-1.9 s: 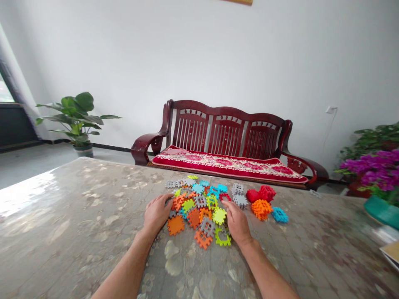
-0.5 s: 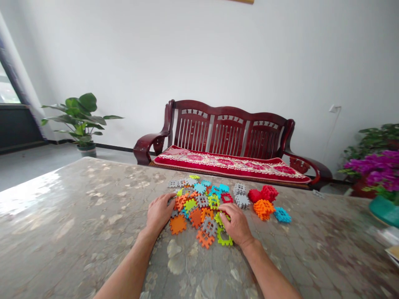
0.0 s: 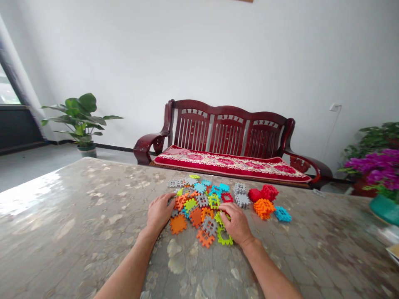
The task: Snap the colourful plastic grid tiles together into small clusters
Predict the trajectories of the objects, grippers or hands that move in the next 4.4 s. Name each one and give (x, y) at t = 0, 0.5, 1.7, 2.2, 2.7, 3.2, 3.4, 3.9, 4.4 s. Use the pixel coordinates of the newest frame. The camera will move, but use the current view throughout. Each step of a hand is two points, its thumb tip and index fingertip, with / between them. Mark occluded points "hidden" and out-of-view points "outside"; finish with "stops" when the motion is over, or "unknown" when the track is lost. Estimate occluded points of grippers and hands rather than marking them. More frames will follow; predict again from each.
lime green tile with square hole: (214, 201) (214, 201) (224, 199) (228, 199) (241, 213) (242, 215) (244, 215) (246, 215) (248, 214)
right hand: (223, 213)/(217, 210) (226, 211)/(221, 206) (231, 208)/(225, 200) (233, 209)/(229, 203) (248, 222)/(243, 218) (245, 222)/(242, 219) (248, 221)/(244, 219) (251, 221)/(244, 215) (228, 243)/(224, 225)

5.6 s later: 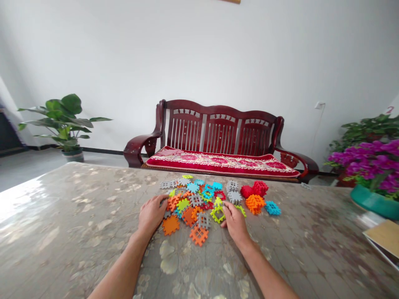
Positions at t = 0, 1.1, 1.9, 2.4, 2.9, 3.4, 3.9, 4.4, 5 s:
lime green tile with round hole: (218, 214) (215, 219) (228, 212) (239, 210) stops
solid lime green tile: (218, 203) (207, 207) stops
left hand: (166, 200)/(168, 198) (166, 200)/(168, 198) (166, 200)/(169, 198) (166, 201)/(168, 198) (166, 200)/(169, 198) (166, 201)/(168, 198) (166, 200)/(169, 198) (168, 199)/(169, 194) (179, 205)/(175, 200)
right hand: (224, 208)/(220, 205) (221, 211)/(216, 205) (229, 219)/(226, 202) (245, 217)/(237, 200) (239, 214)/(236, 201) (233, 216)/(227, 205) (221, 224)/(212, 211) (218, 221)/(211, 214) (220, 223)/(211, 215)

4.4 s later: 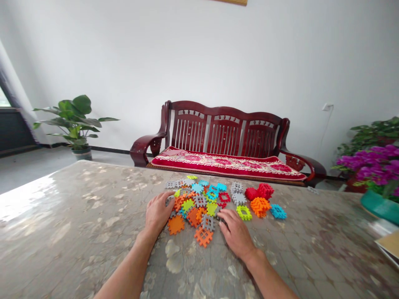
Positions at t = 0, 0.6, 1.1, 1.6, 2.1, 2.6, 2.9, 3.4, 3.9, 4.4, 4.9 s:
solid lime green tile: (188, 204) (188, 204) (188, 204) (189, 205) (187, 198) (195, 208) stops
left hand: (173, 198)/(175, 194) (184, 205)/(180, 200) (187, 208)/(187, 201) (185, 205)/(182, 204) (181, 198)/(180, 200) (188, 203)/(190, 201) (173, 196)/(176, 192) (174, 198)/(173, 195) stops

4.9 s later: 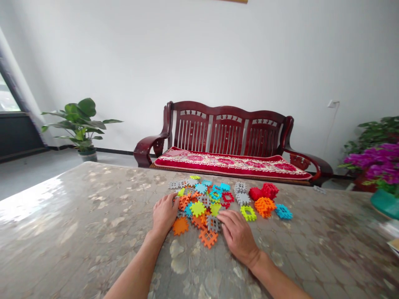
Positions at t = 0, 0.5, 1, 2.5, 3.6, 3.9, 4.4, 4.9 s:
solid lime green tile: (198, 208) (198, 208) (198, 208) (249, 211) stops
solid lime green tile: (216, 209) (216, 209) (216, 209) (216, 209) (216, 209) (216, 210) (220, 206) (224, 214)
right hand: (226, 224)/(217, 217) (200, 214)/(198, 198) (199, 211)/(195, 197) (248, 212)/(250, 206) (229, 216)/(225, 204) (222, 219)/(216, 205) (227, 208)/(221, 204) (225, 216)/(223, 204)

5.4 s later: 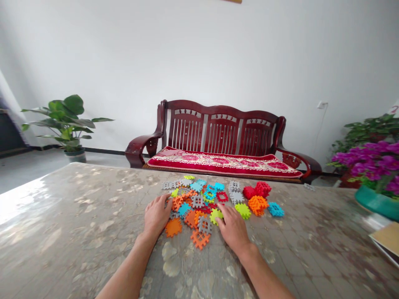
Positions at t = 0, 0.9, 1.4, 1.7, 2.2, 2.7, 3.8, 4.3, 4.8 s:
solid lime green tile: (216, 216) (216, 215) (218, 215) (220, 213) (239, 210) (243, 211) stops
right hand: (219, 218)/(216, 204) (217, 220)/(213, 207) (218, 220)/(216, 206) (220, 218)/(219, 204) (237, 212)/(237, 202) (245, 216)/(242, 207) (225, 215)/(219, 208) (212, 202)/(209, 202) (213, 202)/(210, 204)

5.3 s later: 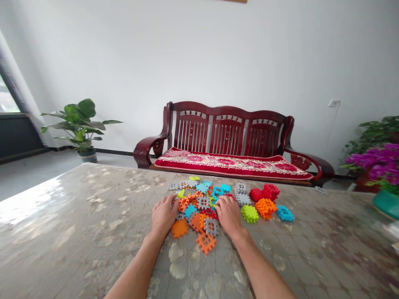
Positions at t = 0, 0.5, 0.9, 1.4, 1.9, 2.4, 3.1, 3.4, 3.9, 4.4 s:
lime green open-frame tile: (213, 201) (211, 206) (210, 209) (211, 209) (211, 212) (212, 207) (214, 204) (215, 206) (241, 205) (250, 211)
right hand: (217, 205)/(216, 207) (218, 206)/(215, 207) (212, 215)/(211, 207) (212, 214)/(212, 201) (220, 220)/(208, 203) (211, 216)/(212, 201) (213, 211)/(216, 199) (214, 214)/(216, 201) (238, 209)/(243, 199) (250, 211)/(256, 205)

